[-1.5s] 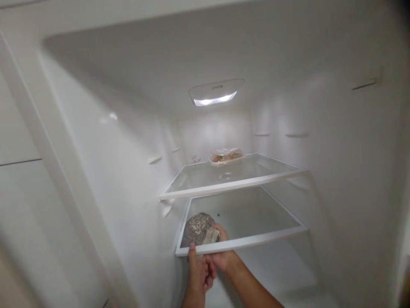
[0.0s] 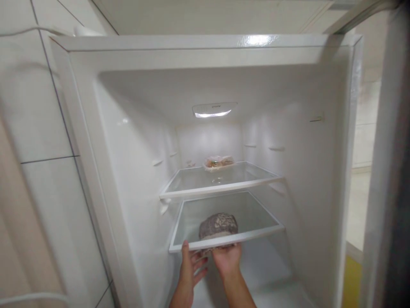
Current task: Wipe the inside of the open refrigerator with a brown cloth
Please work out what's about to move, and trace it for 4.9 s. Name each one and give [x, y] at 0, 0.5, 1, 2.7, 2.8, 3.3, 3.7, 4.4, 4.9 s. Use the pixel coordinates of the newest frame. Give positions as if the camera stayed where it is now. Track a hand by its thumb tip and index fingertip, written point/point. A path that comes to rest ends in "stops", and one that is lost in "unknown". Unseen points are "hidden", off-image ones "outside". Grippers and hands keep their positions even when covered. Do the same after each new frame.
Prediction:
brown patterned cloth: [218, 230] [231, 256] [274, 217] [228, 200] [212, 204] [202, 222] [208, 233] [212, 225] [223, 218]
left hand: [186, 240]/[199, 245] [185, 241]/[195, 250] [188, 238]/[198, 250] [186, 236]/[199, 249] [186, 236]/[201, 250] [196, 258]/[202, 269] [200, 263]/[206, 264] [237, 252]/[225, 218] [248, 239]/[235, 214]
right hand: [230, 229]/[224, 227] [245, 255]/[240, 250] [264, 242]/[263, 215] [213, 213]/[216, 202] [198, 218]/[201, 207] [186, 249]/[188, 229] [225, 286]/[215, 261] [258, 280]/[252, 263] [274, 248]/[264, 226]

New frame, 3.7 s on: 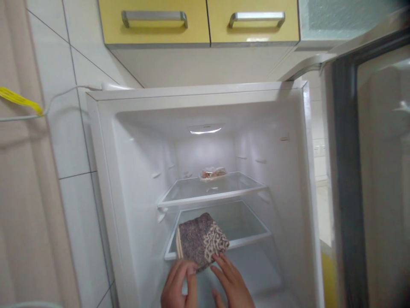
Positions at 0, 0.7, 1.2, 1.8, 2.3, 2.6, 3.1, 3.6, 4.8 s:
brown patterned cloth: [201, 241] [206, 233] [216, 227] [239, 212] [237, 204] [237, 206] [235, 221] [186, 232] hidden
left hand: [191, 267]/[197, 269] [228, 259]/[218, 227] [238, 247]/[227, 223] [254, 220]/[248, 210] [252, 209]/[243, 201] [251, 213]/[244, 205] [254, 231]/[247, 219] [195, 244]/[195, 229] unknown
right hand: [216, 293]/[207, 269] [252, 291]/[246, 274] [264, 255]/[254, 234] [256, 253]/[249, 235] [259, 253]/[250, 235] [260, 256]/[251, 234] [269, 265]/[256, 238] [266, 258]/[254, 233] [259, 252]/[252, 235]

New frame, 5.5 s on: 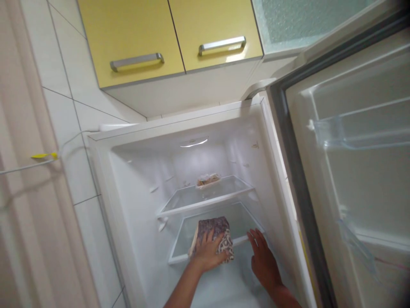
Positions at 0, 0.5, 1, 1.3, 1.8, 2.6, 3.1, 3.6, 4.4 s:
brown patterned cloth: [213, 237] [233, 229] [240, 219] [239, 225] [239, 230] [236, 209] [215, 214] [190, 226] [192, 249]
left hand: [227, 251]/[221, 234] [253, 239]/[243, 225] [257, 225]/[249, 216] [254, 232]/[250, 223] [256, 239]/[251, 226] [246, 210]/[242, 205] [222, 215]/[220, 209] [200, 230]/[198, 224] [193, 254]/[196, 257]
right hand: [261, 256]/[247, 233] [256, 246]/[259, 225] [259, 255]/[258, 226] [257, 243]/[258, 223] [257, 247]/[258, 230] [257, 251]/[249, 233] [260, 250]/[249, 235] stops

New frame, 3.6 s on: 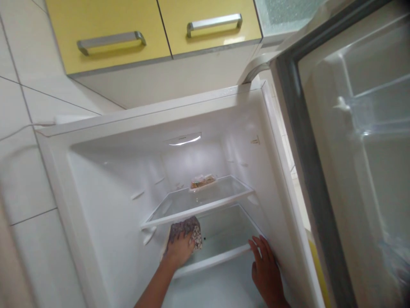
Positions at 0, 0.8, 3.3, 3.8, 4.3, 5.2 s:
brown patterned cloth: [183, 235] [184, 266] [137, 282] [154, 254] hidden hidden
left hand: [194, 240]/[193, 232] [184, 272]/[189, 275] outside/[152, 302] [160, 272]/[165, 259] unknown

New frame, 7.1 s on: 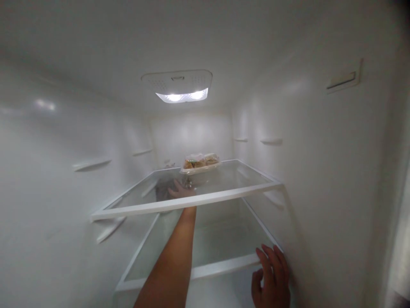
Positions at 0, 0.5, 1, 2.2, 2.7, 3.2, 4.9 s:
brown patterned cloth: [173, 191] [231, 180] [194, 185] hidden [266, 207] [292, 232] [257, 204]
left hand: [192, 182]/[180, 178] [243, 179]/[232, 172] [198, 182]/[184, 175] unknown

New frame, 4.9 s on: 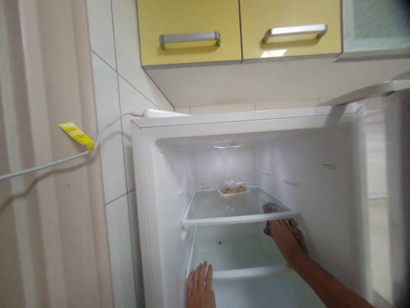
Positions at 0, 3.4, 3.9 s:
brown patterned cloth: [282, 225] [271, 232] [245, 210]
left hand: [205, 286]/[212, 266] [198, 213]/[206, 218] [195, 217]/[197, 214]
right hand: [273, 224]/[267, 218] [282, 230]/[269, 217] [258, 203]/[247, 197]

